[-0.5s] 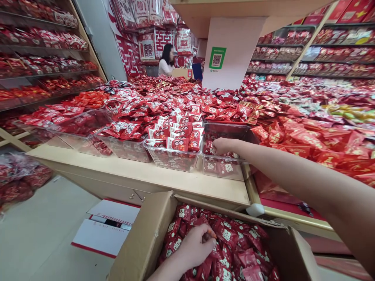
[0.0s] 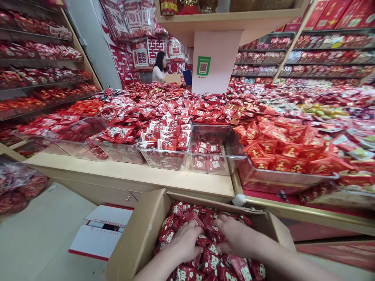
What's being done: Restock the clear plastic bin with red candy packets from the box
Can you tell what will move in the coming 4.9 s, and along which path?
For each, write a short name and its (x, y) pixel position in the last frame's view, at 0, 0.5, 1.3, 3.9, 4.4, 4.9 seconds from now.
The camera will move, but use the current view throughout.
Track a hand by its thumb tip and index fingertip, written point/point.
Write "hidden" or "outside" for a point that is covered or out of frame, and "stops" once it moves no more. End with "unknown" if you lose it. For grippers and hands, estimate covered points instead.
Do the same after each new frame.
red candy packet: hidden (224, 223) (234, 216) (221, 151) stops
red candy packet: hidden (196, 218) (212, 214) (197, 221) stops
left hand: (203, 253)/(206, 237) (203, 223)/(201, 209) (225, 224)/(215, 204) (201, 225)/(202, 214) stops
right hand: (221, 245)/(215, 227) (229, 238)/(221, 225) (238, 221)/(237, 203) (217, 152)/(219, 150) unknown

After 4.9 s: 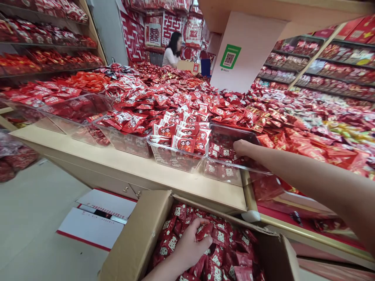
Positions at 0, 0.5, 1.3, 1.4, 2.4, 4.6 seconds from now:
red candy packet: (204, 231) (216, 232) (246, 241) (243, 243) (250, 150) (235, 157)
left hand: (208, 237)/(209, 224) (222, 236)/(216, 219) (248, 245)/(240, 231) (247, 248)/(243, 233) (209, 242)/(216, 237) (210, 247)/(214, 241)
right hand: (239, 156)/(237, 155) (232, 226)/(223, 207) (265, 250)/(256, 243) (265, 255)/(257, 250) (251, 147)/(247, 143) (234, 163)/(235, 163)

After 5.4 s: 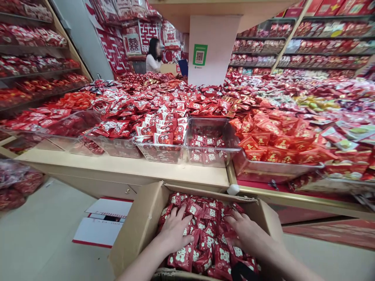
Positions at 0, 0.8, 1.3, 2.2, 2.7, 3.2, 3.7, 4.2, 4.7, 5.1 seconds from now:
red candy packet: hidden (216, 211) (206, 223) (211, 229) (209, 227) (204, 209) (204, 212) (205, 212) (208, 217) (208, 216)
red candy packet: hidden hidden hidden (222, 216) (217, 222) (217, 138) (195, 142) (197, 135) (197, 133) (197, 131)
left hand: (193, 239)/(192, 216) (209, 213)/(207, 203) (210, 216)/(211, 215) (218, 228)/(222, 236) (216, 228)/(222, 227) (197, 205)/(205, 215) (197, 206)/(209, 218) (198, 207)/(207, 218) (203, 210)/(213, 220) (204, 213)/(205, 210)
right hand: (234, 241)/(227, 226) (227, 208)/(228, 210) (215, 234)/(212, 227) (224, 214)/(221, 211) (218, 227)/(216, 222) (211, 140)/(209, 140) (196, 150)/(197, 143) (197, 138)/(199, 133) unknown

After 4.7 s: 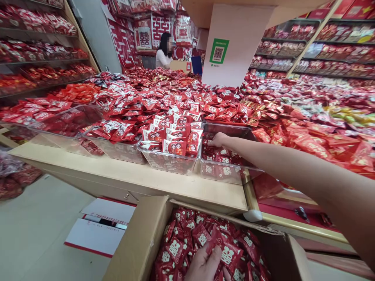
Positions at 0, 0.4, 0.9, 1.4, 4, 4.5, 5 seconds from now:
red candy packet: (225, 252) (224, 249) (241, 251) (245, 255) (224, 150) stops
left hand: (220, 244)/(230, 254) (220, 247)/(218, 238) (241, 261)/(235, 230) (245, 254)/(248, 250) (210, 243)/(214, 245) stops

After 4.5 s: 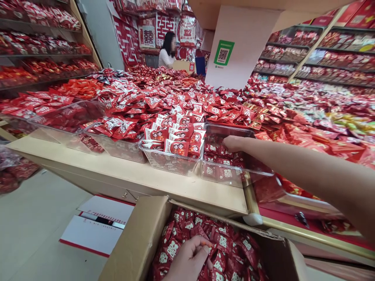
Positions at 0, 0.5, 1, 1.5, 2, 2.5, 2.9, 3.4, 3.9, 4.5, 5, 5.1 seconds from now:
red candy packet: hidden hidden (198, 248) (232, 246) (257, 263) outside (243, 268) (215, 151) (209, 155) hidden hidden hidden
red candy packet: hidden hidden hidden hidden hidden hidden hidden hidden hidden hidden (211, 257) (218, 254)
left hand: (209, 246)/(213, 248) (209, 245)/(213, 248) (197, 234)/(201, 229) (235, 255)/(222, 217) (254, 263)/(238, 237) outside/(251, 251) (234, 252)/(223, 229) (197, 250)/(198, 244) (194, 251)/(198, 248) (196, 259)/(197, 232) (214, 257)/(213, 253) (217, 252)/(215, 251)
right hand: (231, 151)/(228, 150) (230, 151)/(228, 150) (230, 151)/(227, 148) (248, 245)/(236, 220) (269, 255)/(257, 259) outside/(268, 260) outside/(243, 266) (219, 156)/(219, 147) (212, 161)/(209, 153) (233, 240)/(226, 227) (215, 263)/(214, 254) (221, 258)/(219, 250)

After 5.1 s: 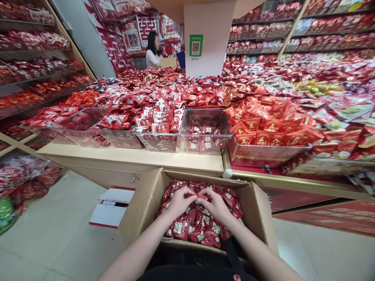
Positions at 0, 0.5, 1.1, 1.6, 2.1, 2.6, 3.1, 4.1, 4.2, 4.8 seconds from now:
red candy packet: (197, 198) (201, 193) (196, 199) (196, 146) (204, 131) (203, 132) (203, 131) hidden hidden hidden
red candy packet: hidden hidden hidden hidden hidden hidden hidden hidden (187, 192) (195, 193)
left hand: (197, 197)/(196, 198) (198, 193)/(195, 193) (196, 195)/(196, 196) (184, 184)/(188, 188) (187, 189)/(188, 193) (188, 190)/(189, 192) (187, 190)/(189, 192) (193, 203)/(193, 192) (191, 195)/(190, 189) (199, 194)/(200, 196)
right hand: (199, 199)/(199, 196) (205, 193)/(203, 191) (199, 203)/(199, 193) (203, 155)/(204, 150) (210, 137)/(207, 131) (208, 138)/(208, 133) (208, 137)/(209, 134) (217, 200)/(211, 188) (219, 193)/(212, 187) (210, 207)/(208, 198)

